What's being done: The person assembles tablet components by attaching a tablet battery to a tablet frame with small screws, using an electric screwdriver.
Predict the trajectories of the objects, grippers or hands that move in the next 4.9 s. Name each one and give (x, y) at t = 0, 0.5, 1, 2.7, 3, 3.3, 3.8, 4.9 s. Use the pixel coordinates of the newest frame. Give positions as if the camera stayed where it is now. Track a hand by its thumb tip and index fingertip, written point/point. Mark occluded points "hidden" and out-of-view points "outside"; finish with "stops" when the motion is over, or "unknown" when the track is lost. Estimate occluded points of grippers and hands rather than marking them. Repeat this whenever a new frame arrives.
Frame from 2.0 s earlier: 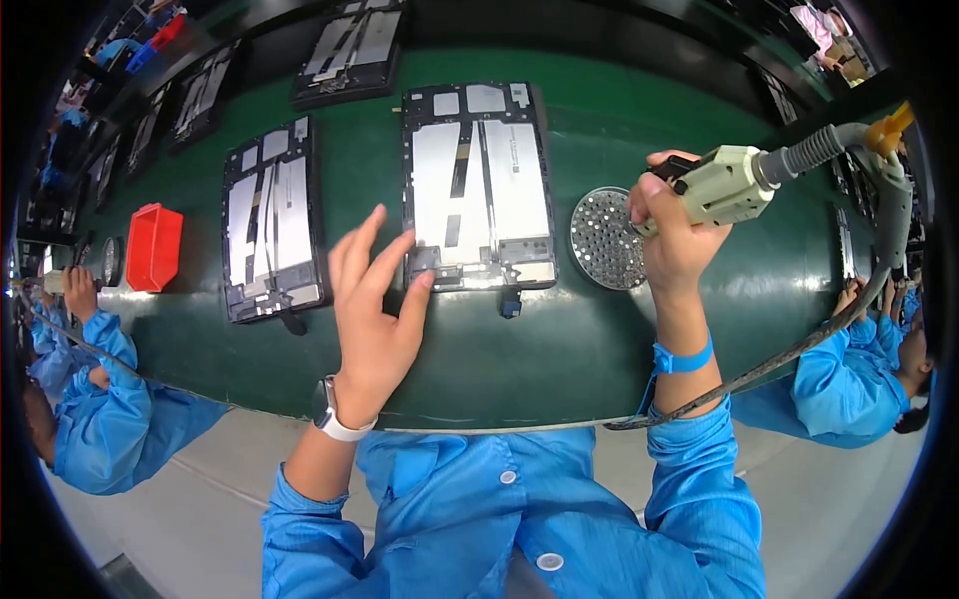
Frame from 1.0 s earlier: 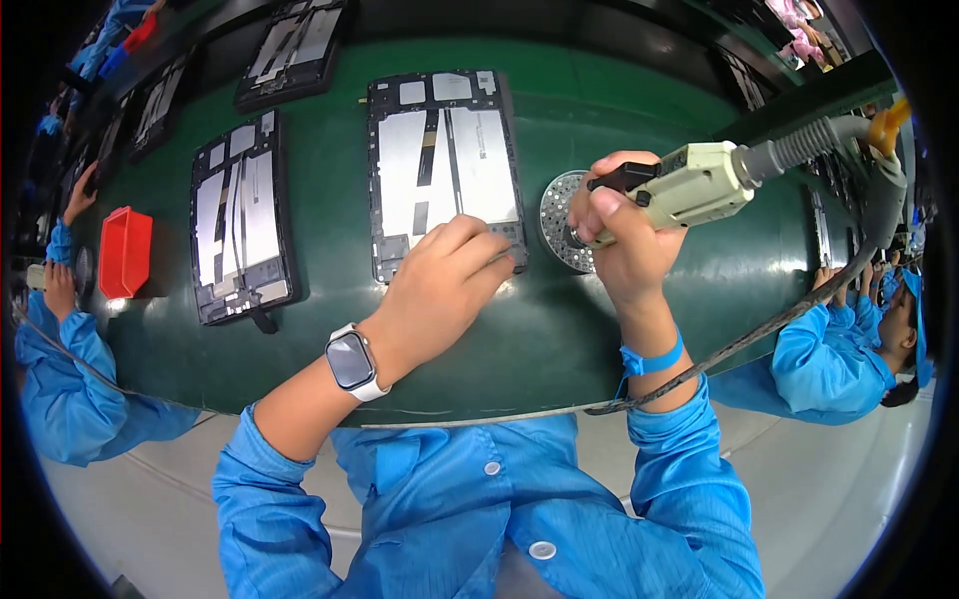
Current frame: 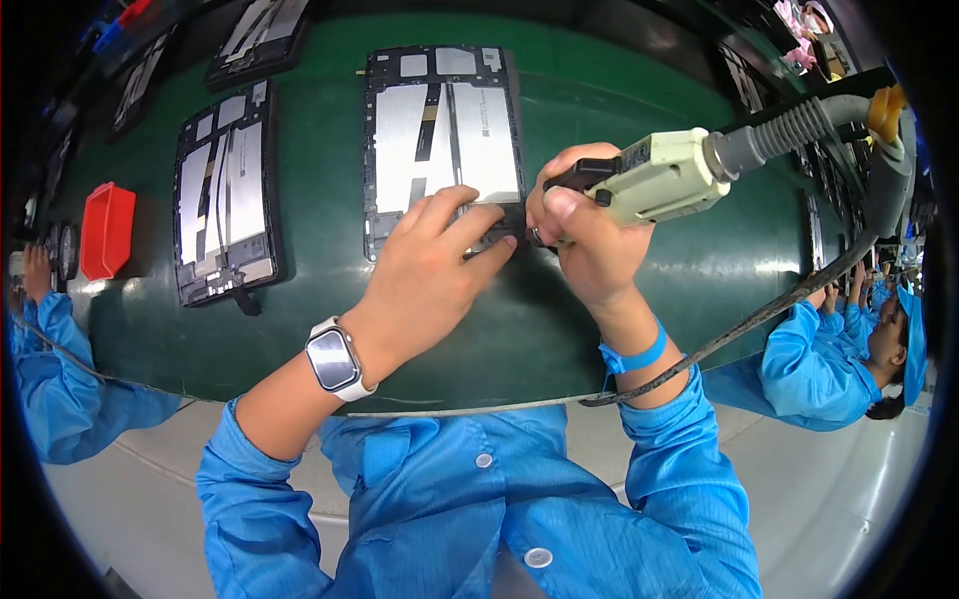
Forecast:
pale green electric screwdriver: (659, 177) (678, 164) (675, 168) (691, 179) (691, 183) (693, 185) (695, 183) (703, 185)
black tablet frame with silver panel: (444, 150) (443, 146) (436, 149) (445, 154) (457, 152) (460, 150) (458, 151) (468, 152)
left hand: (482, 264)/(505, 240) (470, 257)/(502, 238) (462, 262)/(495, 242) (456, 266)/(466, 235) (453, 266)/(467, 240) (455, 267)/(468, 243) (453, 268)/(464, 242) (456, 229)/(458, 218)
right hand: (560, 193)/(555, 162) (602, 163)/(600, 143) (598, 171)/(600, 148) (582, 182)/(578, 147) (571, 184)/(577, 149) (570, 186)/(575, 151) (577, 181)/(584, 148) (576, 185)/(585, 150)

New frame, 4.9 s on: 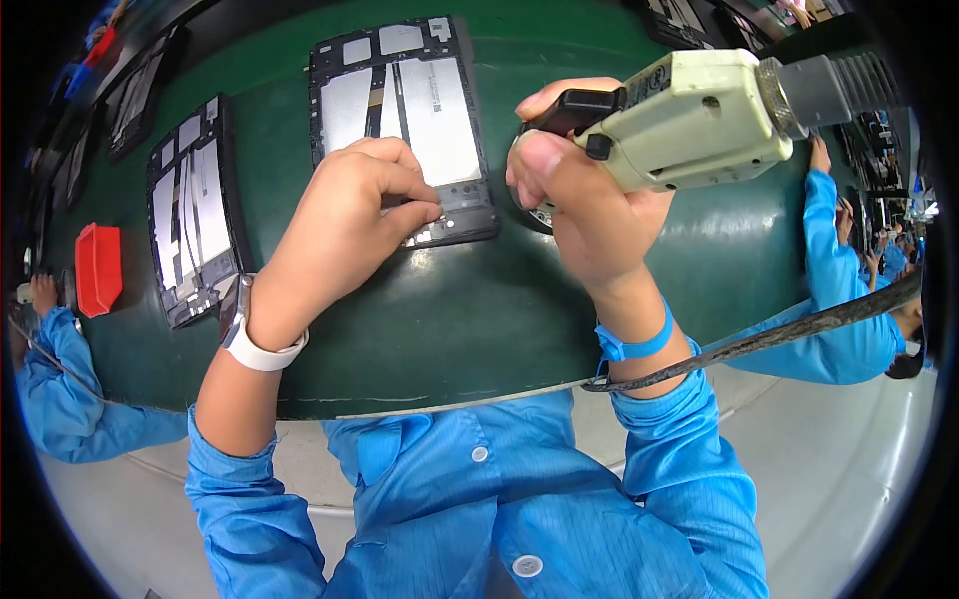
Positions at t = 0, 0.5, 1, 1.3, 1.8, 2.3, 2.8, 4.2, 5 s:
pale green electric screwdriver: (686, 123) (683, 119) (682, 120) (697, 121) (666, 69) (658, 73) (648, 70) (613, 86) (641, 80)
black tablet frame with silver panel: (399, 127) (396, 130) (382, 134) (383, 131) (280, 30) (263, 19) stops
black tablet frame with silver panel: (193, 210) (193, 210) (193, 210) (193, 210) (193, 210) (197, 205) (248, 219) (364, 129) (363, 129)
left hand: (423, 212)/(423, 201) (423, 211)/(424, 203) (424, 209)/(428, 202) (427, 226)/(429, 197) (280, 59)/(283, 31) (190, 261)/(163, 225) (268, 330)/(228, 286) (432, 233)/(439, 211) (430, 233)/(439, 208)
right hand: (531, 143)/(536, 102) (531, 142)/(531, 103) (543, 137)/(537, 100) (564, 128)/(555, 93) (580, 75)/(573, 59) (573, 81)/(566, 78) (558, 85)/(555, 75) (487, 115)/(479, 90) (518, 105)/(510, 79)

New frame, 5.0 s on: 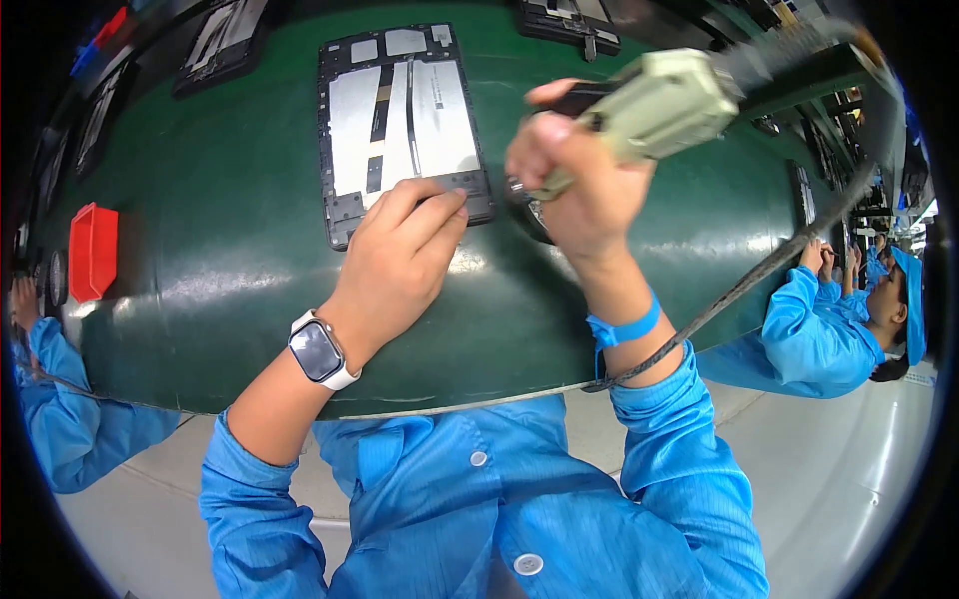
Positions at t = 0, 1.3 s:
pale green electric screwdriver: (652, 109) (681, 122)
right hand: (551, 123)/(542, 100) (612, 120)/(605, 109)

